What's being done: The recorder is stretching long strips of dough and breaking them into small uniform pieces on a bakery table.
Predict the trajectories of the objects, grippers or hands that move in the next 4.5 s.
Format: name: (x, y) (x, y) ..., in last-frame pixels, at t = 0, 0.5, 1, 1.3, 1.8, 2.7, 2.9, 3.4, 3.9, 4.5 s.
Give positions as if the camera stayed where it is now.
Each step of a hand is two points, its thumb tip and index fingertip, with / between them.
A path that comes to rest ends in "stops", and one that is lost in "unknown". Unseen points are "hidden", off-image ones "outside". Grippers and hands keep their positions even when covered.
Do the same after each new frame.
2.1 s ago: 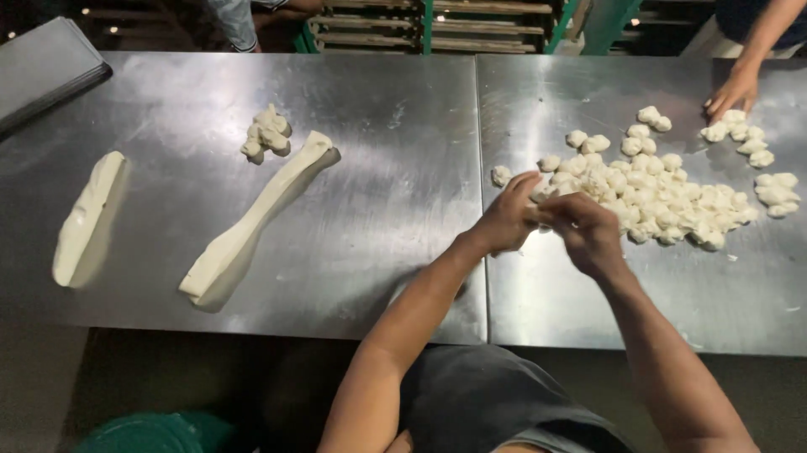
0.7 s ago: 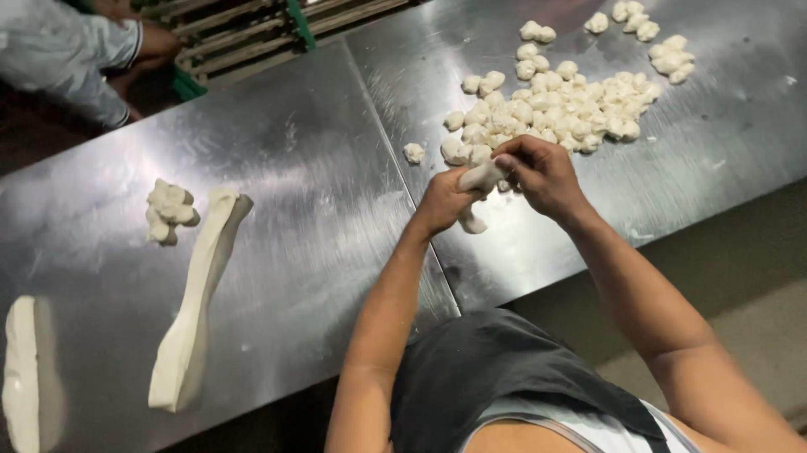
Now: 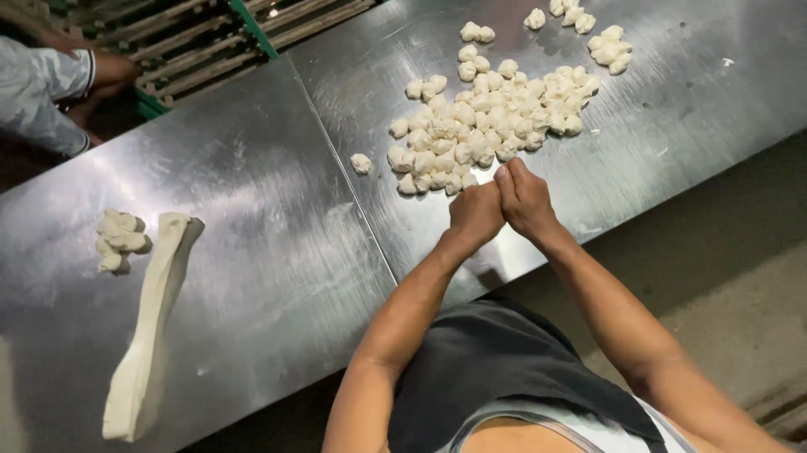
short rope of dough: (492, 199) (391, 188) (448, 170) (465, 186) (405, 180) (471, 186) (472, 207) (469, 206) (475, 205) (444, 226)
left hand: (502, 199)/(499, 201) (409, 196)/(402, 184) (459, 187)/(454, 185) (468, 196)/(468, 199) (423, 206)/(418, 175) (477, 192)/(474, 197) (466, 195)/(463, 198) (461, 210)/(453, 169) (482, 214)/(474, 217) (433, 228)/(433, 232)
right hand: (496, 171)/(498, 177) (444, 237)/(449, 234) (457, 159)/(453, 151) (471, 167)/(475, 180) (444, 226)/(445, 220) (482, 168)/(484, 187) (483, 201)/(480, 205) (467, 207)/(466, 180) (484, 193)/(485, 184) (447, 221)/(454, 239)

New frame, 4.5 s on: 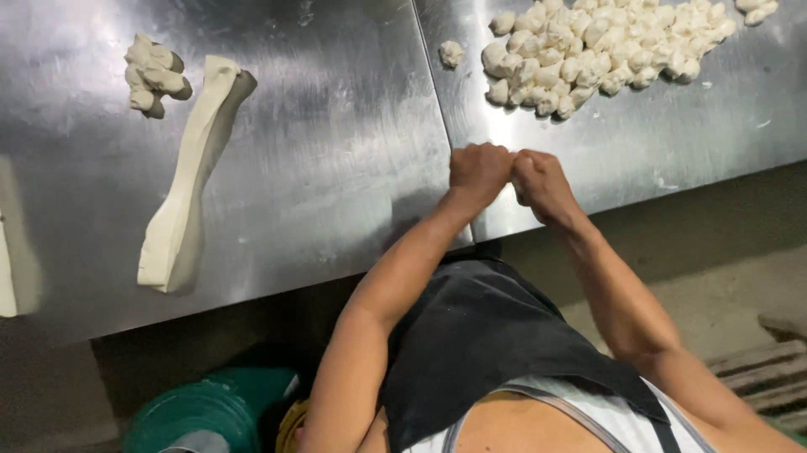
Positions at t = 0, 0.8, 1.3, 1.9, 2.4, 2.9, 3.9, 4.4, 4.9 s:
short rope of dough: (511, 161) (530, 152) (551, 135) (423, 155) (237, 212) hidden hidden hidden hidden
small cluster of dough pieces: (154, 72) (154, 72) (154, 72) (154, 72) (154, 72) (154, 72) (156, 87) outside (504, 17)
left hand: (494, 160)/(492, 164) (521, 160)/(517, 131) (545, 156)/(544, 149) (438, 156)/(437, 158) (234, 213)/(230, 211) (198, 195)/(199, 190) (171, 102)/(158, 75) (365, 25)/outside (253, 193)/(238, 177)
right hand: (521, 157)/(522, 179) (542, 139)/(547, 128) (560, 109)/(551, 118) (508, 179)/(512, 188) (422, 212)/(417, 184) (276, 176)/(268, 163) (155, 91)/(163, 78) (428, 3)/outside (409, 74)/(413, 56)

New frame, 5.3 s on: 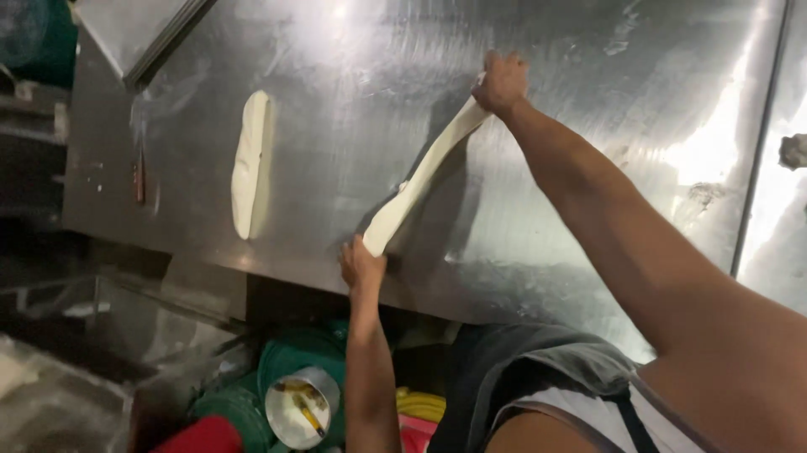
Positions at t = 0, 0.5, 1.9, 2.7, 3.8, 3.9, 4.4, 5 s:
long strip of dough: (426, 170) outside outside outside outside outside outside outside
left hand: (383, 253)/(362, 232) (667, 265)/(698, 233) (639, 236)/(618, 192) (596, 288)/(584, 261) outside outside outside outside
right hand: (473, 89)/(489, 69) outside (669, 250)/(709, 204) outside outside outside outside outside

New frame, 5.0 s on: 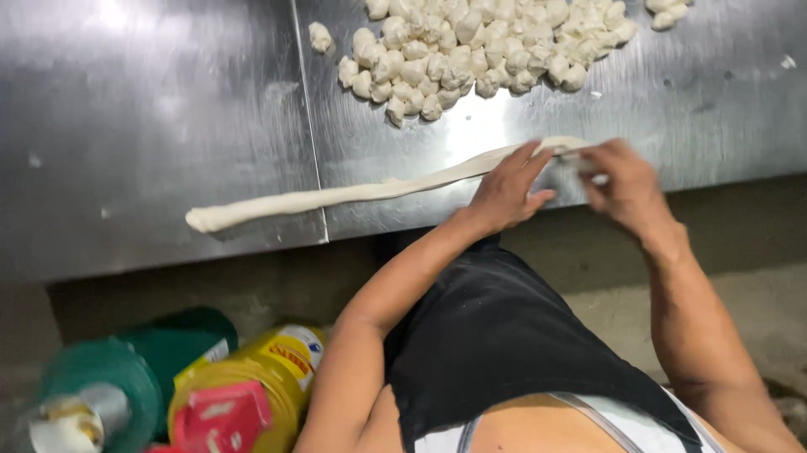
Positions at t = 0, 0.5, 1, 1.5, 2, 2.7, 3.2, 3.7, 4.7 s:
long strip of dough: (410, 185) (355, 181) (361, 188) (355, 196) (363, 188) (320, 204) (305, 197) (325, 185) (331, 189)
left hand: (547, 196)/(548, 156) (518, 179)/(518, 173) (510, 158)/(504, 157) (456, 152)/(448, 149) (505, 162)/(505, 159) (393, 142)/(391, 119) (469, 150)/(464, 147) (441, 132)/(434, 128) (482, 138)/(477, 143)
right hand: (587, 179)/(586, 154) (519, 151)/(517, 149) (516, 134)/(516, 140) (497, 220)/(490, 222) (526, 131)/(530, 121) (404, 198)/(400, 196) (471, 116)/(468, 102) (466, 179)/(478, 188) (491, 123)/(487, 141)

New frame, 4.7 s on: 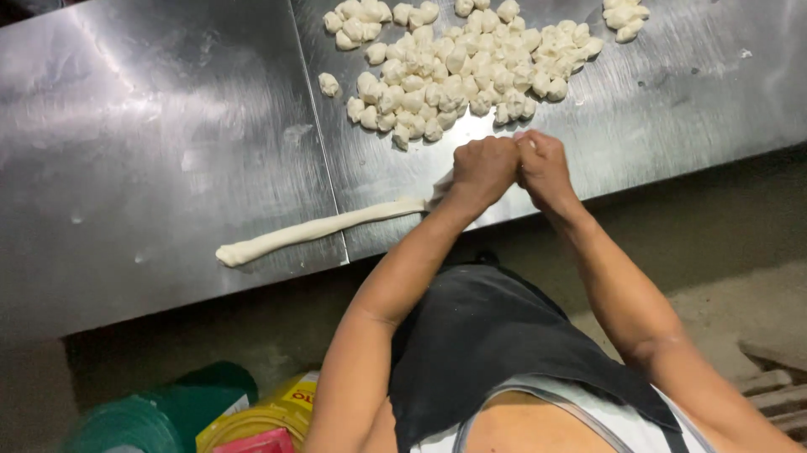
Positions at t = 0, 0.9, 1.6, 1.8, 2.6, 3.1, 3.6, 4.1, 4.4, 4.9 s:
long strip of dough: (372, 213) (385, 217) (334, 228) (333, 222) (335, 228) (369, 238) (351, 233) (330, 231) (343, 225) (331, 245)
left hand: (508, 151)/(502, 158) (521, 154)/(513, 156) (431, 173)/(430, 123) (457, 184)/(456, 166) (414, 169)/(413, 164) (474, 178)/(465, 175) (448, 165)/(444, 165) (439, 176)/(443, 159) (465, 168)/(467, 169) (415, 179)/(421, 133)
right hand: (517, 137)/(513, 154) (519, 139)/(514, 141) (432, 170)/(431, 147) (459, 167)/(459, 158) (431, 246)/(434, 243) (486, 158)/(485, 146) (469, 184)/(474, 194) (443, 155)/(448, 142) (471, 134)/(472, 147) (427, 185)/(425, 159)

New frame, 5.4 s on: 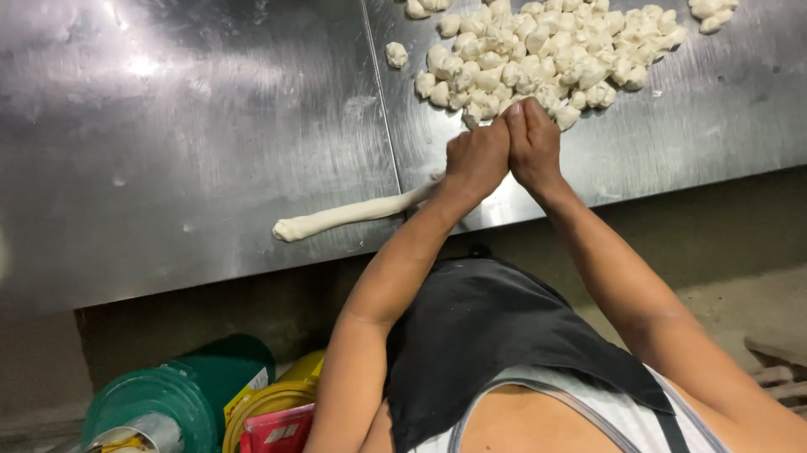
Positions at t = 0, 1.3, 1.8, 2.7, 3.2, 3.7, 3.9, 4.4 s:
long strip of dough: (393, 204) (352, 208) (349, 230) (334, 235) (301, 230) (342, 199) (343, 197) (367, 163)
left hand: (499, 141)/(498, 142) (440, 133)/(439, 131) (415, 131)/(404, 90) (434, 143)/(432, 142) (362, 127)/(361, 125) (399, 127)/(388, 121) (427, 96)/(423, 94) (361, 118)/(349, 93)
right hand: (506, 110)/(503, 119) (444, 96)/(447, 109) (429, 129)/(419, 119) (419, 133)/(418, 120) (397, 177)/(393, 185) (401, 105)/(402, 92) (420, 75)/(417, 74) (381, 163)/(378, 146)

